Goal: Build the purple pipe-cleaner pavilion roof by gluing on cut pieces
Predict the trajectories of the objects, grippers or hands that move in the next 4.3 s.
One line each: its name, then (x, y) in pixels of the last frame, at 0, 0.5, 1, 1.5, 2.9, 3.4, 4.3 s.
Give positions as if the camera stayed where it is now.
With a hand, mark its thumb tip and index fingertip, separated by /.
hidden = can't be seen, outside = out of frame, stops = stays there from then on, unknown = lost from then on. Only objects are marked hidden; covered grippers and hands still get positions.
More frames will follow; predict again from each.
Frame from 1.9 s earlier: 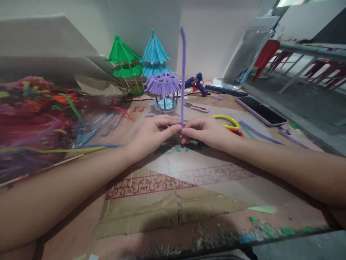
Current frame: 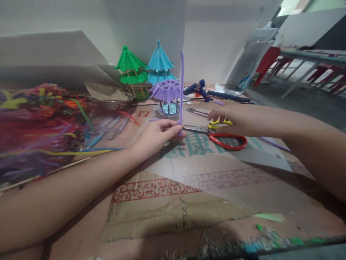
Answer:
long purple pipe cleaner: (182, 90) (189, 98) (194, 95) (188, 99) (186, 94) (187, 100) (192, 91)
left hand: (186, 126)/(183, 131) (191, 134)/(189, 140) (193, 137)/(189, 143) (191, 134)/(189, 140) (189, 132)/(186, 139) (192, 134)/(187, 142) (192, 135)/(190, 140)
right hand: (211, 128)/(209, 123) (181, 147)/(188, 137) (183, 143)/(190, 137) (183, 145)/(191, 136) (189, 135)/(196, 129) (183, 143)/(187, 137) (189, 133)/(191, 130)

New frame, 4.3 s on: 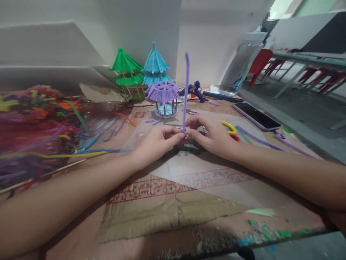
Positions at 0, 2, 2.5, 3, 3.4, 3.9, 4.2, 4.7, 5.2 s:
long purple pipe cleaner: (187, 92) (214, 85) (176, 82) (176, 91) (188, 91) (189, 91) (189, 91) (188, 91) (187, 94)
red and yellow handled scissors: (227, 131) hidden (210, 130) (208, 133) (222, 130) stops
left hand: (187, 135)/(185, 140) (183, 138)/(180, 106) (181, 127)/(178, 128) (184, 131)/(180, 134) (185, 137)/(183, 138) (185, 135)/(186, 140) stops

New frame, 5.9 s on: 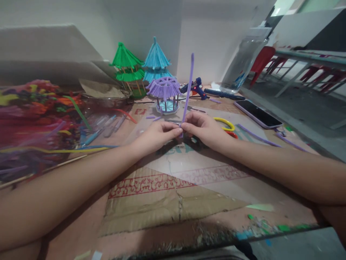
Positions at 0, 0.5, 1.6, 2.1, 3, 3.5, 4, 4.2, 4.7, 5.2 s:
long purple pipe cleaner: (189, 89) (186, 97) (188, 89) (186, 90) (181, 94) (179, 92) (187, 69) (180, 73) (179, 78) (180, 85)
red and yellow handled scissors: (224, 127) (224, 127) (224, 127) (224, 127) hidden hidden (224, 118) (228, 117) (215, 125) (214, 126)
left hand: (184, 132)/(185, 137) (186, 131)/(186, 138) (185, 133)/(186, 137) (185, 133)/(185, 138) (186, 128)/(183, 136) (184, 127)/(183, 133) (182, 126)/(184, 133) (181, 124)/(183, 132) (183, 126)/(184, 135) (183, 127)/(185, 134)

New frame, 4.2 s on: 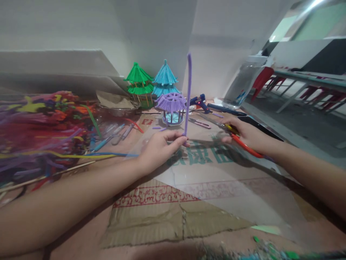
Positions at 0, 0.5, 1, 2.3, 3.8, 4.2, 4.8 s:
long purple pipe cleaner: (189, 95) (188, 98) (188, 103) (189, 106) (190, 140) (190, 140) (186, 128)
red and yellow handled scissors: (230, 133) (218, 140) (218, 141) (219, 142) (215, 137) (215, 140) (223, 140)
left hand: (186, 137)/(188, 145) (188, 139)/(188, 147) (188, 140)/(189, 146) (187, 140)/(188, 144) (173, 134)/(177, 117) (179, 140)/(189, 118) (177, 135)/(182, 123)
right hand: (218, 139)/(216, 127) (209, 150)/(200, 136) (212, 151)/(204, 143) (212, 153)/(207, 146) (214, 140)/(208, 134) (207, 138)/(203, 134) (195, 136)/(197, 137)

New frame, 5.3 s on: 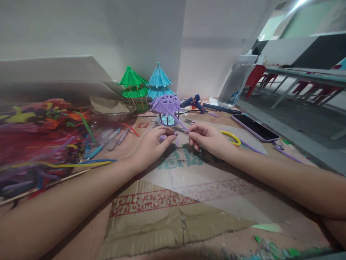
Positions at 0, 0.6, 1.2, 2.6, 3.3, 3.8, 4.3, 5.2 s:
long purple pipe cleaner: (178, 121) (184, 135) (198, 122) (202, 120) (194, 122) (201, 125) (202, 125) (198, 125)
left hand: (175, 136)/(175, 138) (177, 146)/(179, 145) (180, 147)/(178, 147) (181, 143)/(183, 146) (180, 147)/(182, 149) (181, 144)/(182, 147) (180, 144)/(182, 148) (182, 141)/(183, 149)
right hand: (185, 135)/(189, 134) (187, 142)/(190, 136) (187, 132)/(182, 127) (183, 139)/(182, 143) (182, 142)/(184, 142) (183, 139)/(182, 140) (184, 137)/(183, 137) (185, 136)/(186, 137)

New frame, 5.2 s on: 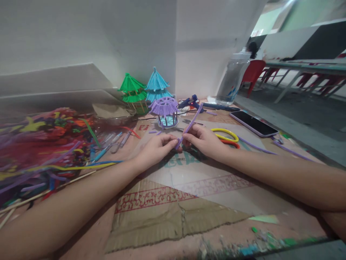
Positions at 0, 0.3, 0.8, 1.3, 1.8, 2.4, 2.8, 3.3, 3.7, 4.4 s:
long purple pipe cleaner: (191, 124) (192, 122) (188, 123) (189, 122) (189, 122) (181, 121) (174, 119) (176, 120) (179, 119) (180, 121)
left hand: (180, 140)/(182, 148) (180, 143)/(183, 146) (180, 145)/(182, 148) (179, 145)/(180, 147) (180, 146)/(182, 148) (180, 142)/(179, 147) (178, 138)/(176, 142) (179, 139)/(176, 143) (180, 141)/(179, 146) (182, 142)/(178, 148)
right hand: (182, 135)/(184, 137) (182, 135)/(184, 137) (181, 137)/(184, 139) (180, 141)/(181, 142) (180, 141)/(181, 144) (179, 141)/(181, 142) (177, 141)/(178, 148) (176, 150)/(180, 149) (177, 152)/(186, 150) (178, 150)/(187, 150)

